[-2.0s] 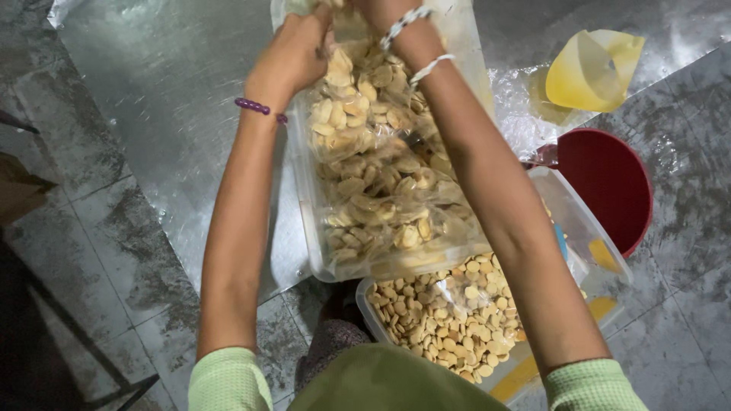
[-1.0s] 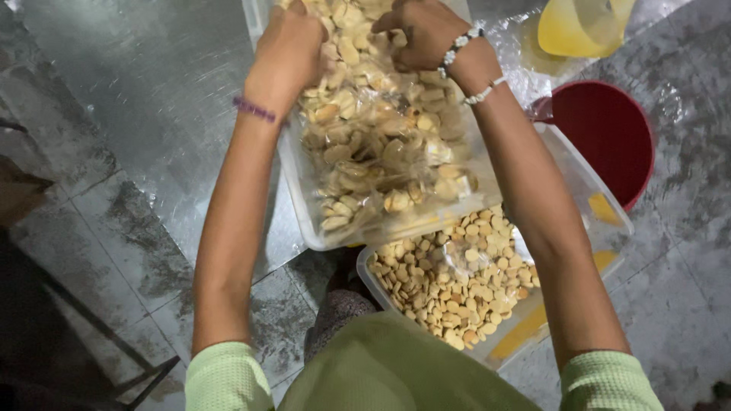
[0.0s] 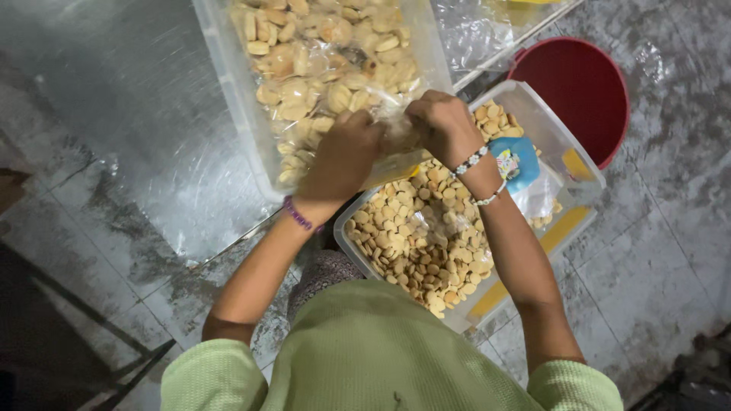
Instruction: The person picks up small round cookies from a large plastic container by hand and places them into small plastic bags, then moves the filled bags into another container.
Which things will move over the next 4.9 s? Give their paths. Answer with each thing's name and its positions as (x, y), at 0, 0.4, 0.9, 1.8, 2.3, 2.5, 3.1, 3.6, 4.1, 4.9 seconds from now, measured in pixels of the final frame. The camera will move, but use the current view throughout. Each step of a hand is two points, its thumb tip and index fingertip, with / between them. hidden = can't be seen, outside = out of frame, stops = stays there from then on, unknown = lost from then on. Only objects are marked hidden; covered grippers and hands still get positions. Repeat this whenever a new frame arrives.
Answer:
small clear plastic bag: (432, 223) (432, 223) (432, 223) (432, 223) (432, 223) (432, 223) (432, 223) (432, 223) (464, 252) (474, 261)
bunch of filled cookie bags: (388, 123) (349, 125) (338, 137) (303, 78) outside outside outside (395, 52) hidden hidden
left hand: (376, 146)/(380, 125) (308, 160)/(311, 110) (315, 165)/(322, 134) (299, 90)/(290, 67) outside outside (326, 16)/outside (393, 84)/(389, 45) (459, 239)/(461, 233) (475, 251)/(477, 251)
right hand: (418, 125)/(412, 117) (394, 135)/(375, 110) (379, 141)/(362, 131) (334, 66)/(315, 58) outside outside (372, 7)/outside (406, 87)/(410, 42) (467, 248)/(470, 238) (490, 259)/(486, 254)

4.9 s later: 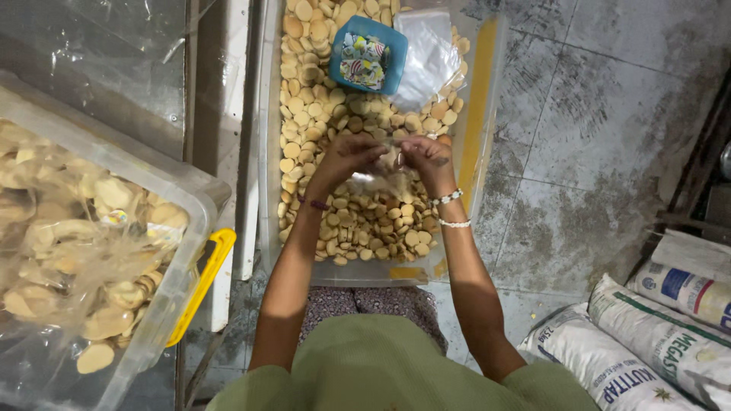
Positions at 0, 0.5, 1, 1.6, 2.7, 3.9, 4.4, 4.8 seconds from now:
small clear plastic bag: (383, 169) (383, 158) (382, 177) (364, 153) (336, 170) (350, 198) (354, 194) (354, 192)
small colorful paper label: hidden hidden hidden (384, 81) (310, 156) (331, 208) (339, 205) (343, 205)
left hand: (381, 152)/(387, 146) (371, 140)/(370, 119) (379, 155)/(379, 157) (333, 152)/(337, 143) (297, 171)/(305, 148) (325, 210)/(333, 196) (329, 208)/(337, 196) (333, 208)/(342, 195)
right hand: (403, 145)/(396, 143) (389, 166)/(388, 161) (390, 162)/(387, 160) (383, 86)/(382, 84) (348, 194)/(344, 185) (398, 215)/(373, 212) (399, 228)/(395, 210) (407, 218)/(395, 202)

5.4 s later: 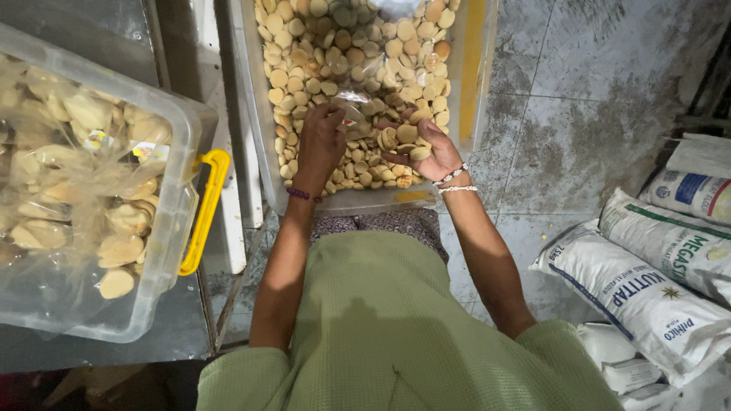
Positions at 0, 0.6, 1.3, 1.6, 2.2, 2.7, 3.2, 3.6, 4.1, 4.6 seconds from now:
small clear plastic bag: (359, 112) (362, 111) (370, 116) (368, 111) (359, 112) (366, 112) (367, 113) (390, 112) stops
handful of round cookies: (409, 135) (393, 117) (400, 113) (371, 111) hidden hidden hidden hidden hidden hidden
handful of round cookies: hidden hidden hidden hidden hidden (388, 139) (418, 113) (400, 113) stops
left hand: (335, 131)/(343, 112) (352, 129)/(360, 104) (362, 129)/(368, 100) (352, 123)/(356, 94) (346, 128)/(352, 96) (346, 128)/(354, 97) (356, 127)/(368, 106) (392, 169)/(404, 157) (392, 164)/(407, 153) (390, 166)/(412, 152)
right hand: (422, 123)/(399, 111) (404, 105)/(391, 103) (405, 118)/(394, 111) (402, 127)/(397, 121) (371, 152)/(368, 140) (378, 146)/(379, 124) (420, 111)/(409, 108) (415, 99)/(393, 102) stops

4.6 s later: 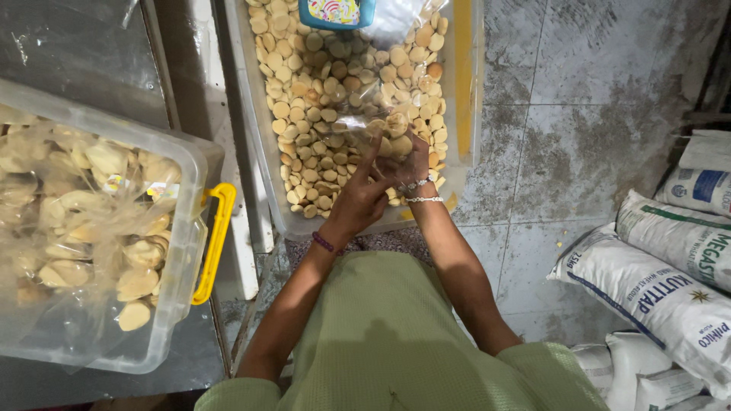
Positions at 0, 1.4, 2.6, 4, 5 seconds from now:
small clear plastic bag: (383, 137) (376, 136) (349, 143) (345, 151) (343, 148)
handful of round cookies: (395, 137) (389, 137) (396, 156) hidden hidden
left hand: (382, 192)/(401, 178) (380, 187)/(395, 174) (330, 163)/(336, 144) (332, 176)/(333, 152) (325, 177)/(328, 151)
right hand: (407, 124)/(385, 128) (400, 122)/(385, 118) (409, 159)/(385, 138) (369, 184)/(362, 173) (359, 170)/(357, 159)

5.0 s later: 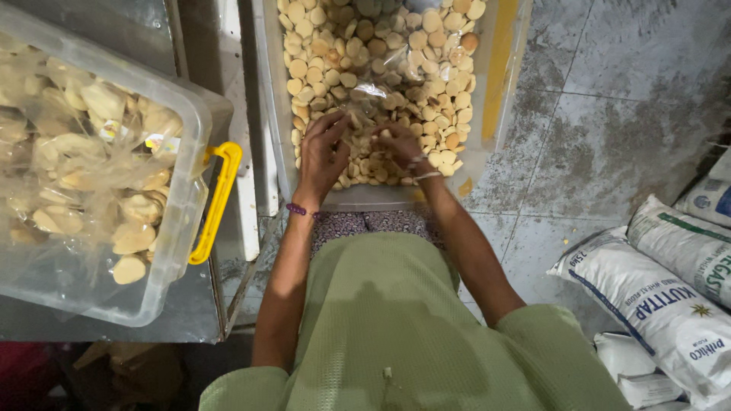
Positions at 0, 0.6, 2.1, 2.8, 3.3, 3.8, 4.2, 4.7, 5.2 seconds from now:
small clear plastic bag: (363, 114) (372, 118) (382, 78) outside (93, 282) (79, 283) stops
small clear plastic bag: hidden hidden (369, 100) (369, 100) (369, 100) (369, 100) (373, 110) (375, 126) (365, 125)
handful of round cookies: (384, 137) (401, 146) hidden hidden hidden hidden hidden hidden hidden
left hand: (339, 144)/(347, 117) (353, 138)/(362, 113) (376, 117)/(359, 100) outside (67, 306)/(58, 290) (113, 273)/(91, 242) (326, 101)/(339, 99) (351, 102)/(350, 102) (342, 104)/(347, 100)
right hand: (375, 143)/(374, 132) (419, 123)/(385, 121) (413, 93)/(410, 61) outside (109, 298)/(109, 299) (219, 215)/(183, 216) (363, 88)/(366, 80) (374, 110)/(381, 102) (355, 107)/(357, 96)

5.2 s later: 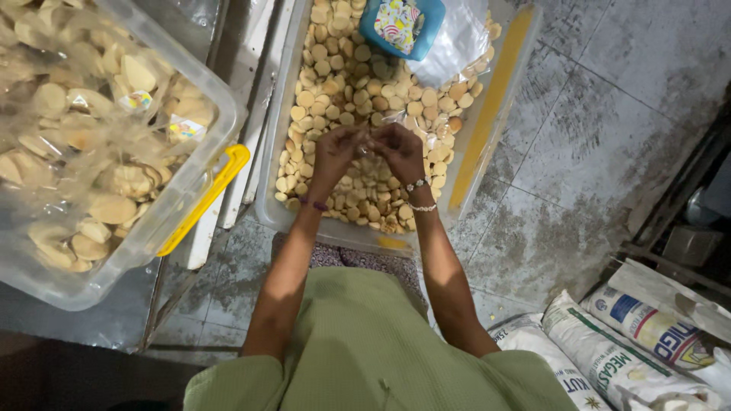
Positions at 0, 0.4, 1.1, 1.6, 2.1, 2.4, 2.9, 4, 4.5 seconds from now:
small clear plastic bag: (367, 158) (363, 179) (324, 183) (331, 177) (345, 167) (355, 166) (358, 161) (330, 163) (338, 166)
handful of round cookies: hidden hidden (363, 91) (385, 138) (377, 160) (376, 161) (358, 159) hidden hidden
left hand: (363, 134)/(366, 132) (356, 149)/(362, 156) (312, 168)/(318, 162) (315, 161)/(321, 157) (336, 160)/(344, 147) (348, 165)/(353, 143) (337, 163)/(342, 142) (311, 163)/(318, 141) (316, 167)/(323, 144)
right hand: (372, 139)/(375, 130) (381, 156)/(372, 162) (343, 107)/(349, 77) (397, 125)/(383, 118) (388, 148)/(366, 142) (382, 152)/(366, 142) (370, 117)/(365, 106) (396, 134)/(372, 130) (383, 139)/(359, 124)

